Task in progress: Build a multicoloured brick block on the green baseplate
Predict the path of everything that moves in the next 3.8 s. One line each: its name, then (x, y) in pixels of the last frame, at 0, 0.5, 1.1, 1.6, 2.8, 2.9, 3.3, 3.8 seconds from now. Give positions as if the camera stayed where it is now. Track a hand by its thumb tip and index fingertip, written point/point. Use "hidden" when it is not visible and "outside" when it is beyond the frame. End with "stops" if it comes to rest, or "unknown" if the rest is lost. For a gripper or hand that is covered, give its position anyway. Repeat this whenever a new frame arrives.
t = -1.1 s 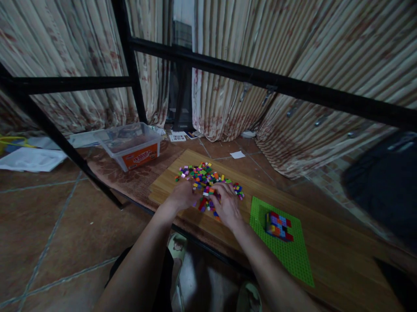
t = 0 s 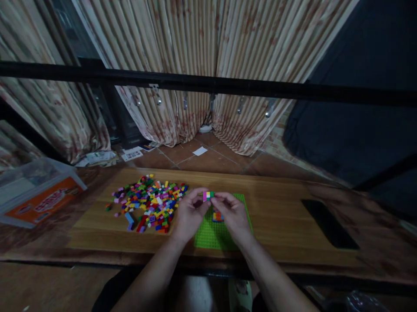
small red brick: hidden hidden (226, 195) (217, 200) stops
left hand: (213, 203)/(210, 192) (217, 199)/(215, 194) (206, 197)/(204, 195) (206, 199)/(205, 196) (206, 198)/(205, 196) (206, 198)/(205, 197) (207, 200)/(206, 191) (211, 198)/(209, 199)
right hand: (212, 199)/(213, 196) (218, 199)/(219, 198) (226, 197)/(223, 197) (220, 198)/(215, 200) (219, 196)/(215, 192) (217, 198)/(214, 195) (211, 204)/(211, 201) (214, 203)/(210, 200)

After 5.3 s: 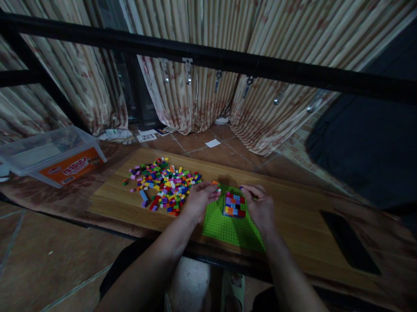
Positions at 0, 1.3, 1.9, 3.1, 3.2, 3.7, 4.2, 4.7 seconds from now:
handful of small coloured bricks: (216, 186) (218, 189) (220, 189) (219, 189) (221, 190) (216, 195) (218, 196) (221, 197)
small purple brick: (242, 188) (228, 194) hidden hidden hidden hidden hidden hidden
left hand: (219, 187)/(217, 187) (221, 187)/(217, 189) (223, 189)/(221, 189) (222, 189)/(219, 189) (221, 190)/(219, 188) (227, 191)/(225, 197) (219, 189)/(222, 188) (228, 198)/(225, 192)
right hand: (243, 189)/(239, 188) (232, 193)/(228, 194) (226, 196)/(224, 194) (226, 197)/(224, 194) (227, 197)/(224, 194) (226, 201)/(220, 197) (231, 200)/(224, 195) (229, 203)/(223, 198)

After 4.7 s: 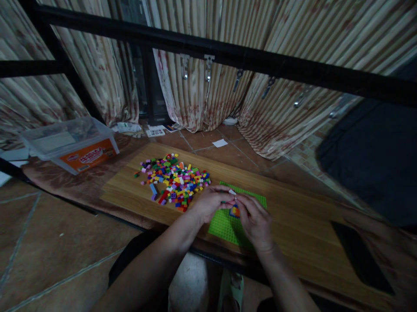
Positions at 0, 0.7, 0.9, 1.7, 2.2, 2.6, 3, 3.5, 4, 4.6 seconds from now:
handful of small coloured bricks: (231, 197) (223, 199) (221, 200) (224, 204) (223, 203) hidden hidden hidden hidden (231, 201)
white brick: (232, 192) (229, 196) (229, 209) (257, 195) (244, 195) (243, 195) (242, 196) (243, 198) stops
left hand: (238, 198)/(235, 193) (233, 203)/(235, 191) (231, 215)/(234, 194) (233, 203)/(233, 198) (232, 201)/(233, 197) (233, 203)/(233, 198) (234, 204)/(233, 198) (235, 209)/(237, 199) (235, 212)/(240, 203) (237, 202)/(237, 195)
right hand: (239, 204)/(233, 198) (234, 208)/(229, 199) (229, 218)/(225, 203) (257, 199)/(255, 191) (248, 197)/(244, 195) (249, 197)/(243, 196) (248, 197)/(241, 197) (247, 199)/(242, 198) (247, 198)/(241, 197) (252, 200)/(247, 196)

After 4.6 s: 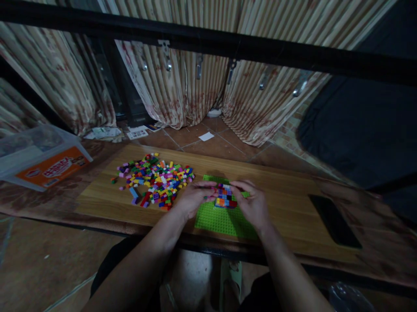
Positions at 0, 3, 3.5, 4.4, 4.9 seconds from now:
small pink brick: hidden hidden (232, 191) (248, 188) (242, 189)
right hand: (232, 188)/(227, 185) (231, 190)/(225, 187) (237, 193)/(230, 188) (248, 189)/(244, 188) (242, 189)/(239, 188)

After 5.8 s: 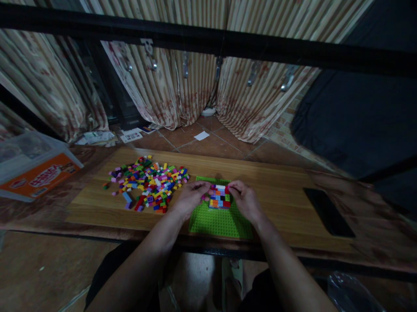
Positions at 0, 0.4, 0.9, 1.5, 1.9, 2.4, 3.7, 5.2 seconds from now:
handful of small coloured bricks: (207, 195) (203, 192) (199, 189) (202, 194) (205, 198) (204, 203) (198, 195) (206, 200)
small orange brick: hidden hidden (194, 190) (209, 192) (221, 186) (218, 192) (225, 189) (225, 192)
left hand: (211, 186)/(214, 187) (204, 180)/(208, 184) (193, 173)/(202, 179) (200, 172)/(219, 178) (212, 180)/(215, 192) (218, 193)/(216, 197) (208, 182)/(205, 189) (214, 191)/(213, 191)
right hand: (230, 188)/(227, 188) (229, 189)/(225, 189) (227, 191)/(224, 189) (206, 196)/(204, 190) (222, 191)/(216, 183) (218, 195)/(216, 194) (227, 189)/(227, 185) (235, 184)/(232, 182)

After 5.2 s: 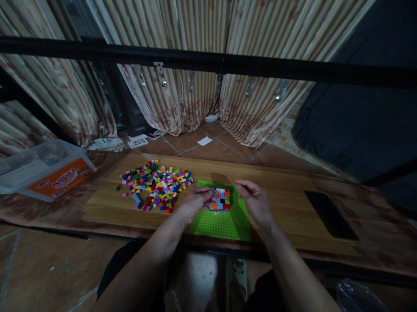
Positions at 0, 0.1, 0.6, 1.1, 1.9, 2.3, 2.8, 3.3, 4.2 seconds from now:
right hand: (236, 185)/(233, 184) (226, 193)/(222, 188) (219, 197)/(218, 193) (220, 200)/(215, 197) (225, 196)/(219, 190) (226, 196)/(222, 189) (224, 191)/(225, 185) (222, 190)/(222, 188) (213, 205)/(211, 197)

